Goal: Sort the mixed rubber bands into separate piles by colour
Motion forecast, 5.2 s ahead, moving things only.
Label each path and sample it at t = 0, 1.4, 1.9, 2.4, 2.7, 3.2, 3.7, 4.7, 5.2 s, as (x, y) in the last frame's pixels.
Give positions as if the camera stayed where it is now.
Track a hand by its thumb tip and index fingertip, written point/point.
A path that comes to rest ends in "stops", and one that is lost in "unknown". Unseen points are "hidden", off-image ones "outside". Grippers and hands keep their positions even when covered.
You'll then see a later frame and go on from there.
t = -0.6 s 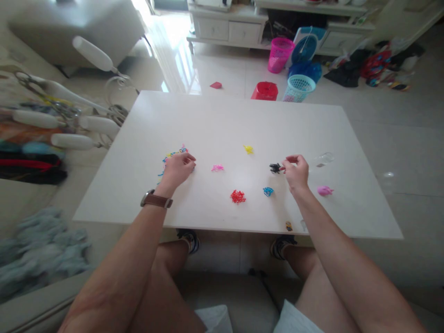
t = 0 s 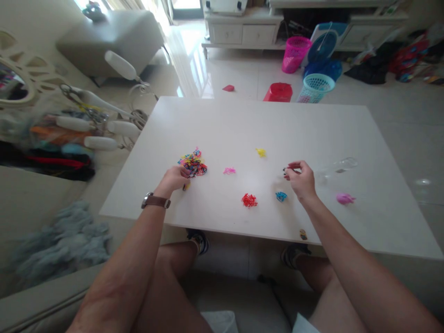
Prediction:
yellow rubber band: hidden hidden hidden (245, 186) (248, 187) (242, 199) (262, 152) hidden hidden
left hand: (189, 183)/(189, 177) (189, 190)/(188, 186) (206, 184)/(202, 185) (249, 190)/(243, 186) (250, 191)/(246, 189) (248, 206)/(244, 196) (221, 178)/(220, 178) (188, 177)/(190, 173) (194, 179)/(195, 178)
right hand: (285, 169)/(289, 166) (279, 173)/(281, 171) (275, 175)/(276, 173) (247, 189)/(245, 185) (248, 188)/(247, 182) (245, 205)/(242, 204) (263, 151)/(264, 151) (275, 178)/(276, 170) (278, 178)/(276, 171)

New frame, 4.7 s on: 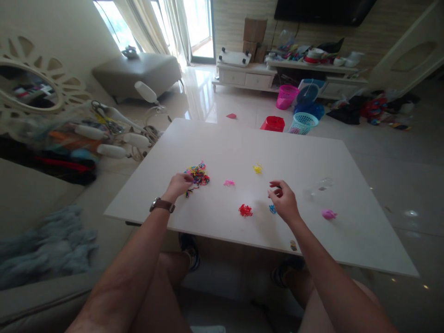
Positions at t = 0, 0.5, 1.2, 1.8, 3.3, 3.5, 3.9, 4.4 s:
black rubber band: hidden hidden hidden (250, 188) (285, 186) hidden hidden hidden
red rubber band: hidden hidden hidden hidden (244, 185) (243, 186) (248, 192) (250, 204)
left hand: (192, 185)/(194, 182) (197, 188)/(198, 187) (230, 180)/(227, 178) (251, 187)/(247, 187) (246, 186)/(244, 187) (245, 185)/(242, 186) (251, 189)/(248, 190) (247, 189)/(244, 191)
right hand: (269, 189)/(269, 183) (271, 189)/(269, 184) (254, 194)/(252, 192) (250, 190)/(249, 190) (287, 188)/(286, 188) (278, 185)/(277, 186) (248, 194)/(247, 194) (254, 205)/(251, 207)

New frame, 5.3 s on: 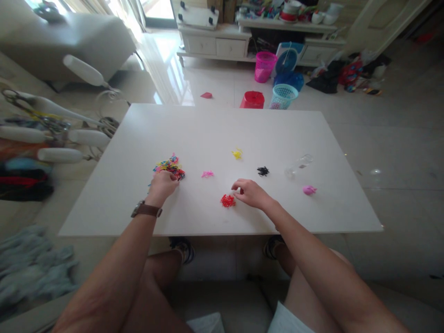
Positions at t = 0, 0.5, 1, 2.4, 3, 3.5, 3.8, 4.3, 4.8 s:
black rubber band: hidden (183, 180) (227, 191) (252, 169) hidden hidden hidden hidden hidden
right hand: (236, 194)/(233, 194) (236, 193)/(234, 194) (230, 192)/(227, 194) (254, 171)/(254, 173) (267, 164)/(268, 166) (262, 168)/(261, 170) (254, 173)/(253, 175) (251, 174)/(249, 176) (250, 176)/(248, 177)

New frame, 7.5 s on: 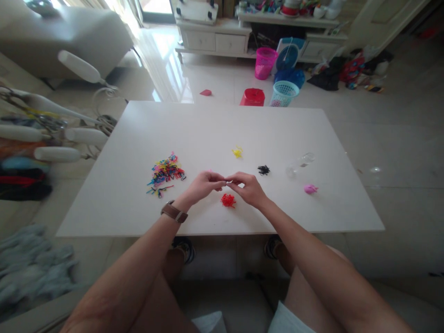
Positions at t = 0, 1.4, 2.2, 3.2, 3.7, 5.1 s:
blue rubber band: (227, 180) (240, 178) hidden hidden hidden hidden
black rubber band: hidden hidden hidden (227, 191) (224, 182) (269, 165)
right hand: (228, 184)/(223, 181) (243, 179)/(243, 181) (257, 184)/(254, 182) (246, 186)/(245, 187) (223, 182)/(222, 184) (269, 164)/(269, 164)

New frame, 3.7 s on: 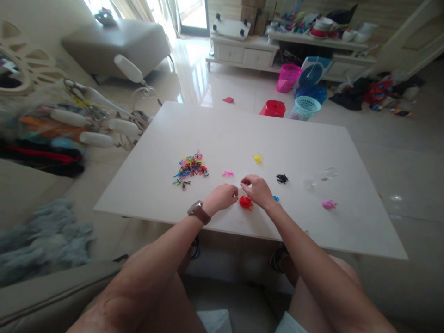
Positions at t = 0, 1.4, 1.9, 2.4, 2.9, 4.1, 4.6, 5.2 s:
black rubber band: (243, 184) (287, 174) hidden hidden hidden hidden hidden hidden
black rubber band: hidden hidden hidden hidden hidden hidden (188, 179) (215, 179)
left hand: (236, 198)/(238, 199) (230, 204)/(228, 203) (214, 197)/(212, 195) (202, 194)/(194, 188) (198, 193)/(188, 187) unknown
right hand: (243, 184)/(241, 186) (288, 173)/(287, 173) (278, 184)/(277, 182) (285, 191)/(277, 189) (284, 189)/(280, 187) (281, 188)/(280, 188) (281, 188)/(280, 189) (262, 188)/(260, 188)

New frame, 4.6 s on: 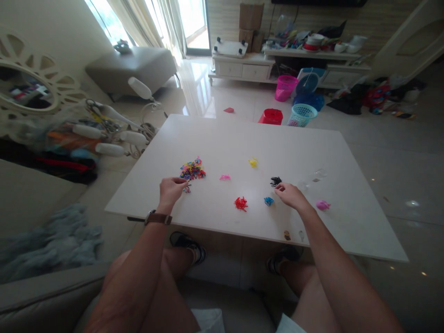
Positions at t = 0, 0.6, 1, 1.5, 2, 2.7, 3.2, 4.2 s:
black rubber band: (188, 182) (211, 181) (240, 191) (274, 178) hidden hidden hidden hidden
yellow rubber band: hidden (209, 184) (239, 193) (242, 190) (240, 191) (253, 161) hidden hidden
left hand: (188, 183)/(186, 183) (211, 184)/(206, 180) (239, 192)/(235, 187) (244, 186)/(241, 184) (242, 189)/(238, 188) (253, 161)/(254, 161) (254, 162)/(257, 162) (187, 166)/(187, 164)
right hand: (276, 191)/(275, 191) (256, 190)/(254, 190) (238, 193)/(238, 190) (278, 181)/(276, 180) (289, 178)/(290, 174) (277, 188)/(276, 183) (278, 189)/(275, 185) (270, 191)/(268, 188)

